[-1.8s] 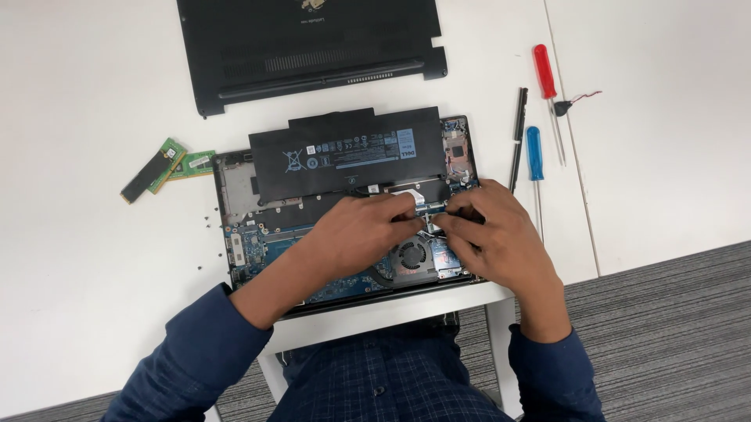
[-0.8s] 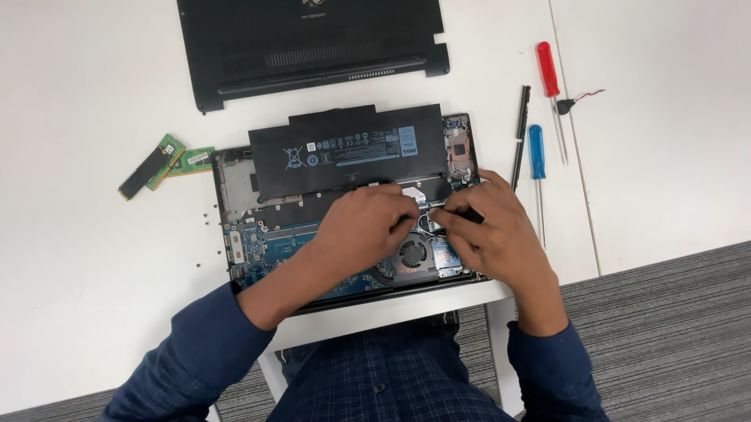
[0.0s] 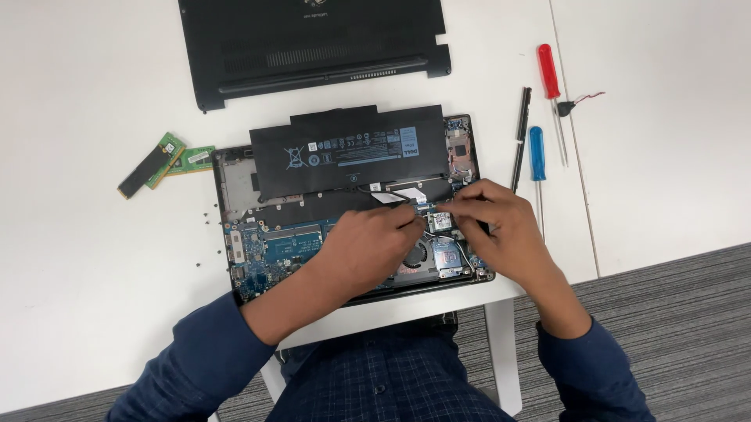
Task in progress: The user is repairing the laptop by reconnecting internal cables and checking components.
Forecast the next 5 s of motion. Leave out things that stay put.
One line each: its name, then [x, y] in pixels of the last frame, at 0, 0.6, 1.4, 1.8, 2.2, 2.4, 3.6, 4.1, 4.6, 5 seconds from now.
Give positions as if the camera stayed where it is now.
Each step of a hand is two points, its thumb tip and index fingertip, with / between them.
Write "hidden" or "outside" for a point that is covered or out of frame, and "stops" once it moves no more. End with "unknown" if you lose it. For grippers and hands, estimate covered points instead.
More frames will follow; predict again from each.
blue-handled screwdriver: [539, 176] [539, 176] [539, 176] [539, 176] [539, 176] [539, 176] [553, 171] [659, 197] [522, 194] [551, 119]
left hand: [406, 239]/[416, 227] [420, 228]/[419, 221] [415, 229]/[418, 223] [416, 228]/[425, 211] [417, 224]/[425, 211] [419, 224]/[424, 213] [419, 220]/[428, 206] [423, 222]/[432, 206] [406, 229]/[406, 210] [413, 255]/[410, 231]
right hand: [459, 218]/[439, 206] [441, 219]/[436, 213] [456, 231]/[435, 215] [458, 230]/[437, 213] [480, 198]/[471, 186] [512, 171]/[528, 170] [524, 174]/[534, 207] [603, 169]/[602, 183] [477, 185]/[472, 177] [535, 140]/[542, 168]

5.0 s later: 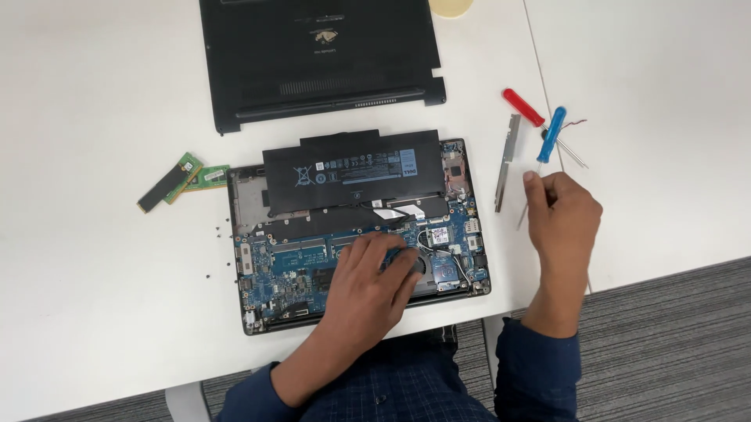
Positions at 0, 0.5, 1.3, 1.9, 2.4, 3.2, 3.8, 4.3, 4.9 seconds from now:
blue-handled screwdriver: [544, 157] [516, 178] stops
red-handled screwdriver: [540, 122] [530, 116] [607, 135] [514, 214] [503, 217] [505, 218] [503, 203] stops
left hand: [415, 278]/[413, 255] [421, 275]/[413, 248] [422, 271]/[419, 246] [431, 277]/[421, 244] [438, 281]/[422, 239] [433, 282]/[421, 247] [435, 277]/[424, 239] [438, 283]/[424, 242] [436, 287]/[421, 244]
right hand: [530, 172]/[537, 197] [546, 143]/[557, 133] [564, 160]/[565, 162] [471, 224]/[468, 221] [463, 226]/[463, 223] [464, 226]/[465, 224] [463, 217]/[462, 220] stops

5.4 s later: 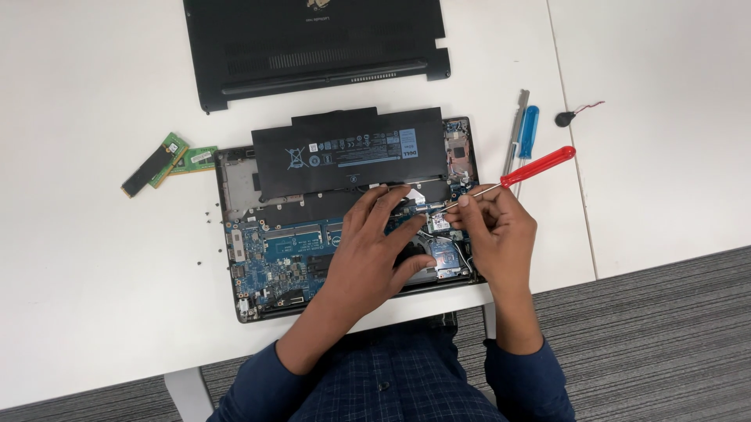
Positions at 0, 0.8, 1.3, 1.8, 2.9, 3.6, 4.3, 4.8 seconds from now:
red-handled screwdriver: [508, 181] [518, 195] [521, 206] [546, 214] [442, 208] [437, 209] stops
left hand: [435, 266]/[419, 224] [410, 244]/[419, 232] [418, 232]/[421, 230] [408, 229]/[406, 223] [409, 243]/[419, 231] [419, 243]/[418, 220] stops
right hand: [464, 196]/[463, 198] [472, 203]/[474, 199] [475, 209]/[475, 208] [498, 209]/[496, 207] [438, 217]/[443, 213] [440, 218]/[443, 211] [444, 219]/[447, 215] [448, 218]/[441, 208]

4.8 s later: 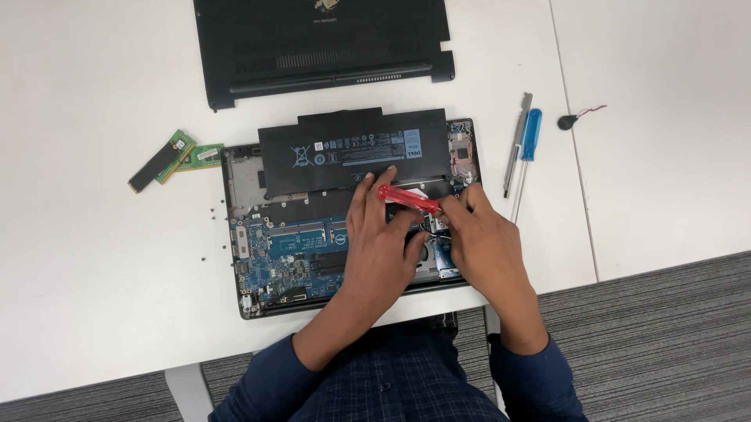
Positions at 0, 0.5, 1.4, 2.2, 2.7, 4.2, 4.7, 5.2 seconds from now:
red-handled screwdriver: [435, 209] [434, 206] [550, 206] [514, 196] [514, 189] [517, 205] stops
left hand: [422, 237]/[416, 223] [424, 237]/[416, 222] [425, 235]/[423, 218] [424, 235]/[419, 220] [425, 236]/[420, 220] [415, 218]/[403, 218] [415, 220]/[403, 214] [415, 218]/[408, 212]
right hand: [451, 218]/[444, 208] [448, 213]/[444, 211] [519, 205]/[485, 204] [475, 198]/[463, 204] [474, 194]/[464, 197] [478, 202]/[466, 206] stops

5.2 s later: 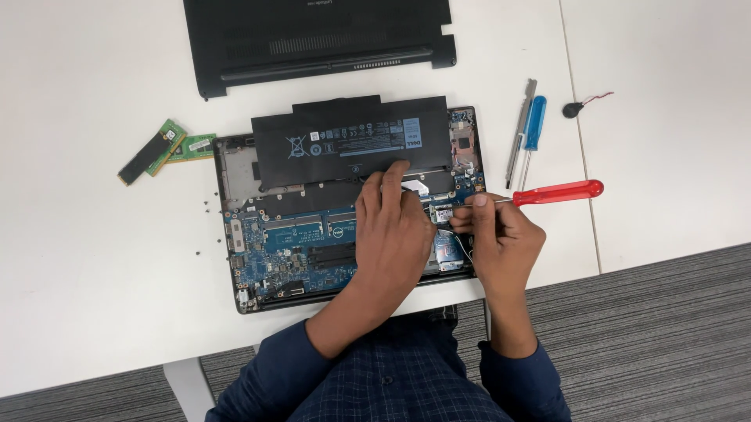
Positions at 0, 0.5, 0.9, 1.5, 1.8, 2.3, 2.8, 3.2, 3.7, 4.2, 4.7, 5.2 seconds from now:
red-handled screwdriver: [520, 198] [518, 202] [518, 202] [519, 203] [519, 203] [520, 205] [541, 217] [472, 217] [462, 216] [469, 218] [463, 215] [471, 214]
left hand: [415, 213]/[408, 208] [419, 217]/[407, 208] [417, 212]/[408, 208] [416, 211]/[407, 204] [414, 214]/[407, 208] [418, 217]/[408, 209] [421, 220]/[408, 210] [426, 225]/[412, 218] [428, 221]/[424, 216] [439, 220]/[445, 224] [434, 213]/[431, 223] [425, 208]/[421, 218]
right hand: [479, 196]/[467, 199] [478, 200]/[466, 202] [478, 199]/[466, 199] [480, 200]/[467, 201] [480, 200]/[467, 201] [481, 201]/[469, 202] [499, 206]/[481, 210] [457, 219]/[452, 211] [446, 227]/[452, 197] [447, 226]/[458, 193] [452, 217]/[456, 205] [456, 214]/[461, 208]

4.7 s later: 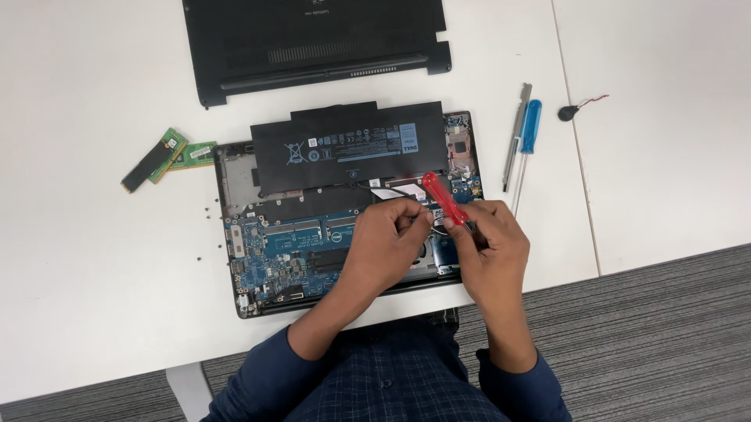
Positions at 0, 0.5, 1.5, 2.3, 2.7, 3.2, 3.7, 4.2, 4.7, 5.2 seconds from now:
red-handled screwdriver: [459, 217] [467, 217] [456, 217] [442, 227] [443, 224] [442, 224] [454, 220] [443, 222] stops
left hand: [430, 215]/[428, 226] [422, 211]/[418, 221] [420, 212]/[429, 198] [425, 229]/[418, 221] [427, 236]/[421, 224] [429, 227]/[413, 236] [428, 220]/[415, 226] [428, 224]/[414, 230] [437, 261]/[430, 234] [438, 262]/[427, 230]

